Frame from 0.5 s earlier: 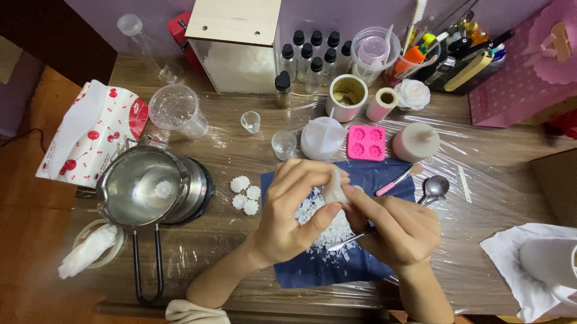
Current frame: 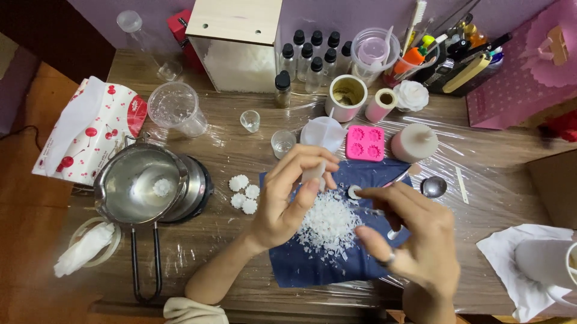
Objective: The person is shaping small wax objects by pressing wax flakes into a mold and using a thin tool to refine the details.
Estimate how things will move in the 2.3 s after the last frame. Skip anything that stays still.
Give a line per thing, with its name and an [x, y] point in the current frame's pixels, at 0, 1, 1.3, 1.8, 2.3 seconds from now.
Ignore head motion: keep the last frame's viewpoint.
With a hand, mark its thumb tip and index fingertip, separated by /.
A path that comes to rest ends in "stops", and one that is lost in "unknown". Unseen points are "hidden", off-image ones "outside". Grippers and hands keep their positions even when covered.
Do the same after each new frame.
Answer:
translucent white wax chunk: [314, 175] [317, 195] [317, 209] [308, 226] [315, 211]
thin metal carving tool: [394, 233] [332, 215] [326, 223] stops
left hand: [318, 179]/[334, 174] [337, 229]/[336, 190] [335, 234]/[334, 204] [341, 235]/[326, 217] [339, 238]/[332, 202]
right hand: [356, 227]/[357, 196] [342, 226]/[334, 209] [333, 230]/[333, 215] [334, 232]/[333, 216] [337, 234]/[331, 216]

